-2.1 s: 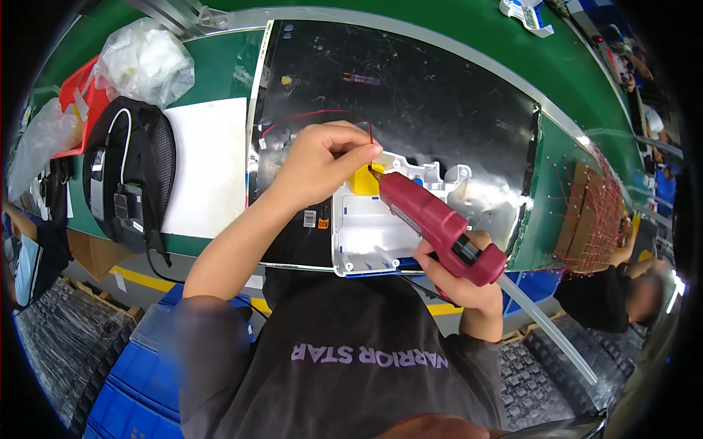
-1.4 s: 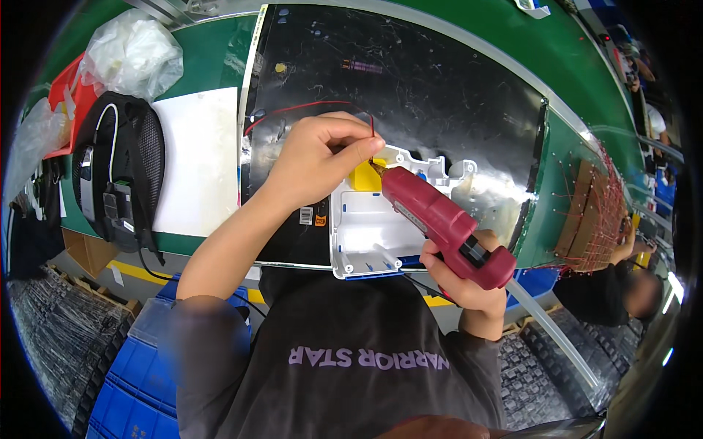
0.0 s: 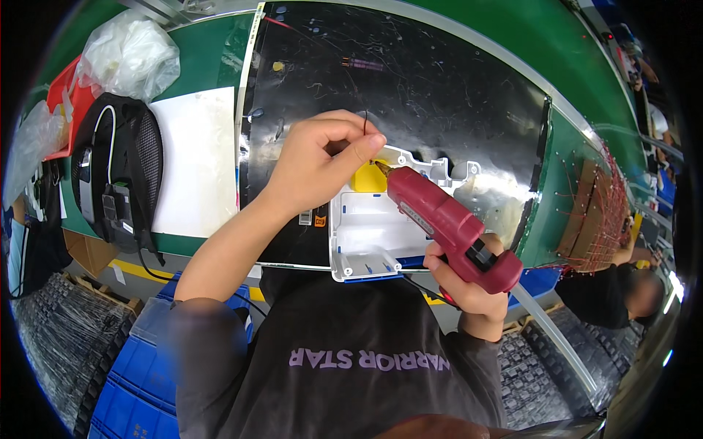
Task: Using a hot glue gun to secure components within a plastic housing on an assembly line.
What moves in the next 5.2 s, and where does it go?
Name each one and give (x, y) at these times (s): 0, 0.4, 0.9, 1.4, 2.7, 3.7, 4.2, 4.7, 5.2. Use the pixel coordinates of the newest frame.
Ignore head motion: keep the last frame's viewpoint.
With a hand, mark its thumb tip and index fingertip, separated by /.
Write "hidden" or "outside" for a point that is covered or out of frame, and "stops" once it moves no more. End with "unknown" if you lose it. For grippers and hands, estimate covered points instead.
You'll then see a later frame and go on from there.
red hot glue gun: (448, 226) (449, 227) (450, 227) (446, 230) (448, 232) (464, 238) (477, 250) (517, 250) (518, 190)
white and blue plastic housing with wired yellow component: (387, 216) (387, 216) (387, 216) (387, 216) (387, 216) (394, 214) (406, 218) (448, 207) outside
left hand: (376, 144)/(374, 147) (367, 158)/(363, 151) (351, 181)/(356, 172) (347, 191)/(354, 181) (349, 190)/(354, 185) (360, 148)/(361, 136) (365, 154)/(365, 139) (370, 101)/(375, 93) outside

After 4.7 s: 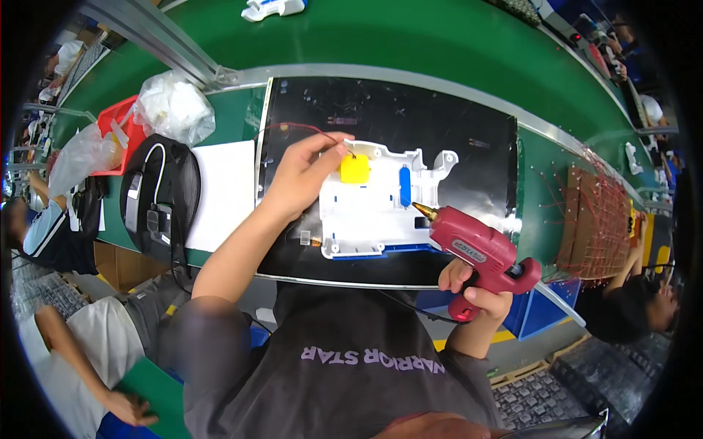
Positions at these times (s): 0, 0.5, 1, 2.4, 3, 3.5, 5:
red hot glue gun: (479, 248) (477, 200) (459, 196) (452, 194) (448, 177) (455, 183) (455, 180)
white and blue plastic housing with wired yellow component: (381, 202) (425, 30) (252, 8) stops
left hand: (344, 148)/(351, 143) (372, 8)/(376, 12) outside/(356, 5) (350, 181)/(354, 159) (346, 192)/(349, 187) (355, 189)/(357, 183) (347, 186)/(352, 175)
right hand: (469, 296)/(468, 271) (468, 235)/(462, 218) (452, 225)/(448, 214) (448, 225)/(444, 212) (435, 203)/(432, 191) (443, 209)/(440, 197) (444, 212)/(441, 197)

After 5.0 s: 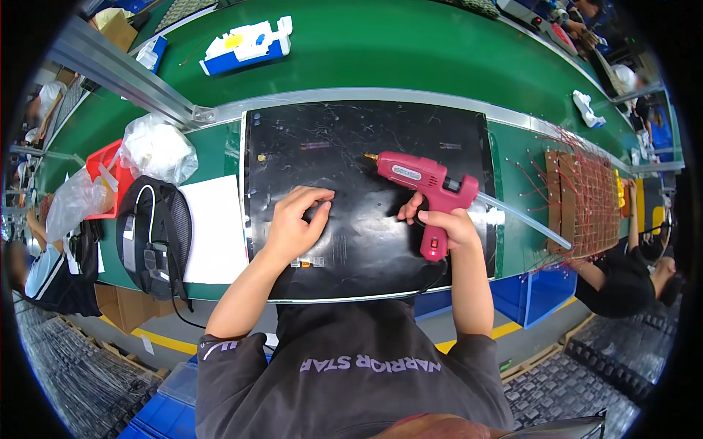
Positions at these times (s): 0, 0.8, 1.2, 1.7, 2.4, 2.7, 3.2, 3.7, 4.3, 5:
left hand: (327, 205)/(330, 195) (364, 188)/(362, 169) (357, 208)/(360, 193) (364, 217)/(372, 195) (354, 221)/(360, 206) (360, 227)/(366, 219) (349, 227)/(358, 213) stops
right hand: (422, 217)/(417, 203) (431, 222)/(425, 204) (429, 219)/(423, 204) (427, 215)/(421, 202) (422, 212)/(418, 199) (423, 212)/(417, 199) (413, 215)/(402, 198) (409, 222)/(403, 202) (408, 222)/(401, 205) (410, 214)/(403, 203)

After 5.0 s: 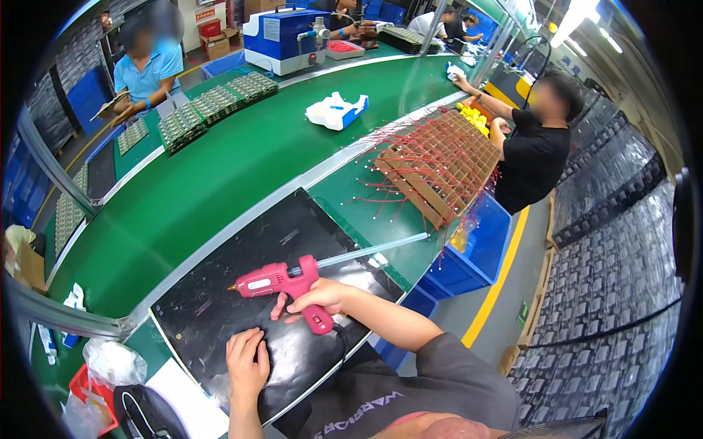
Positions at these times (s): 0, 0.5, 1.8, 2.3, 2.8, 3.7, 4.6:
red hot glue gun: (286, 283) (287, 275) (278, 279) (283, 284) (291, 287) (299, 265) (299, 255)
white and blue plastic housing with wired yellow component: (336, 111) (336, 111) (336, 111) (336, 111) (291, 132) (222, 334) (252, 366)
left hand: (262, 344)/(261, 335) (264, 342)/(262, 334) (301, 311)/(299, 287) (299, 162)/(295, 150) (293, 152)/(287, 144) (257, 380)/(247, 370) (235, 358)/(227, 346)
right hand: (291, 310)/(281, 306) (294, 304)/(285, 295) (285, 305)/(279, 302) (288, 311)/(279, 304) (286, 313)/(276, 305) (298, 290)/(290, 281) (306, 285)/(297, 274)

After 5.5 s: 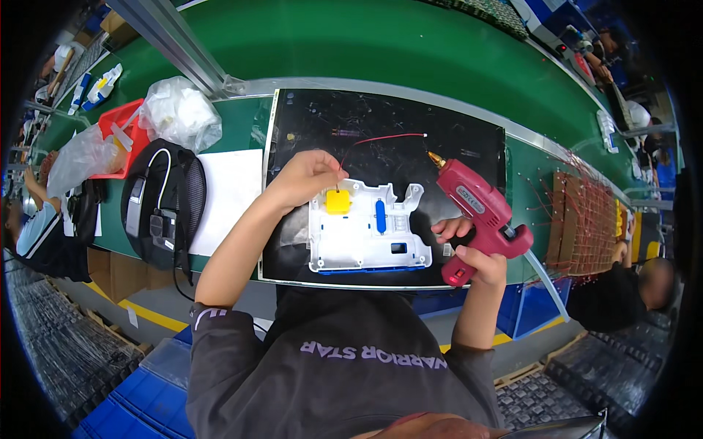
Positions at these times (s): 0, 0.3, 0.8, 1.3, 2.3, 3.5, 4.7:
red hot glue gun: (481, 209) (464, 211) (406, 228) stops
left hand: (339, 177)/(339, 174) (341, 181)/(341, 179) (351, 183)/(349, 184) stops
right hand: (460, 255)/(461, 231) (447, 258)/(446, 235) (403, 265)/(400, 258) (400, 264)/(405, 261) (406, 264)/(406, 261) stops

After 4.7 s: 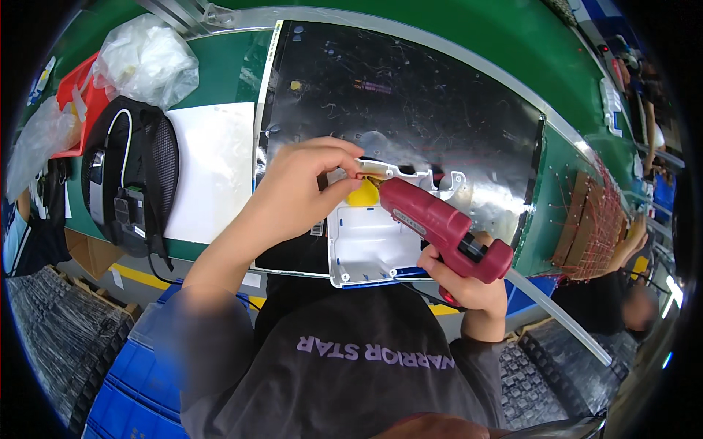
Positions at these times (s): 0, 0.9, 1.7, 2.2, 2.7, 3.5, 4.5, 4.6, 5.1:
red hot glue gun: (439, 225) (438, 230) (441, 231) (441, 231) (442, 231) (437, 237) (440, 236) (442, 237) (464, 250)
left hand: (353, 182)/(351, 176) (347, 199)/(360, 190) (346, 199)/(356, 190) (346, 199)/(356, 192) (346, 197)/(355, 190) (362, 173)/(361, 165) (355, 175)/(361, 168) (359, 174)/(361, 167) (354, 165)/(356, 154)
right hand: (432, 265)/(432, 260) (426, 268)/(434, 260) (431, 270)/(437, 260) (425, 266)/(436, 254) (427, 269)/(437, 255) (430, 274)/(435, 267) (431, 275)/(445, 258) (428, 274)/(441, 257) (448, 291)/(464, 262)

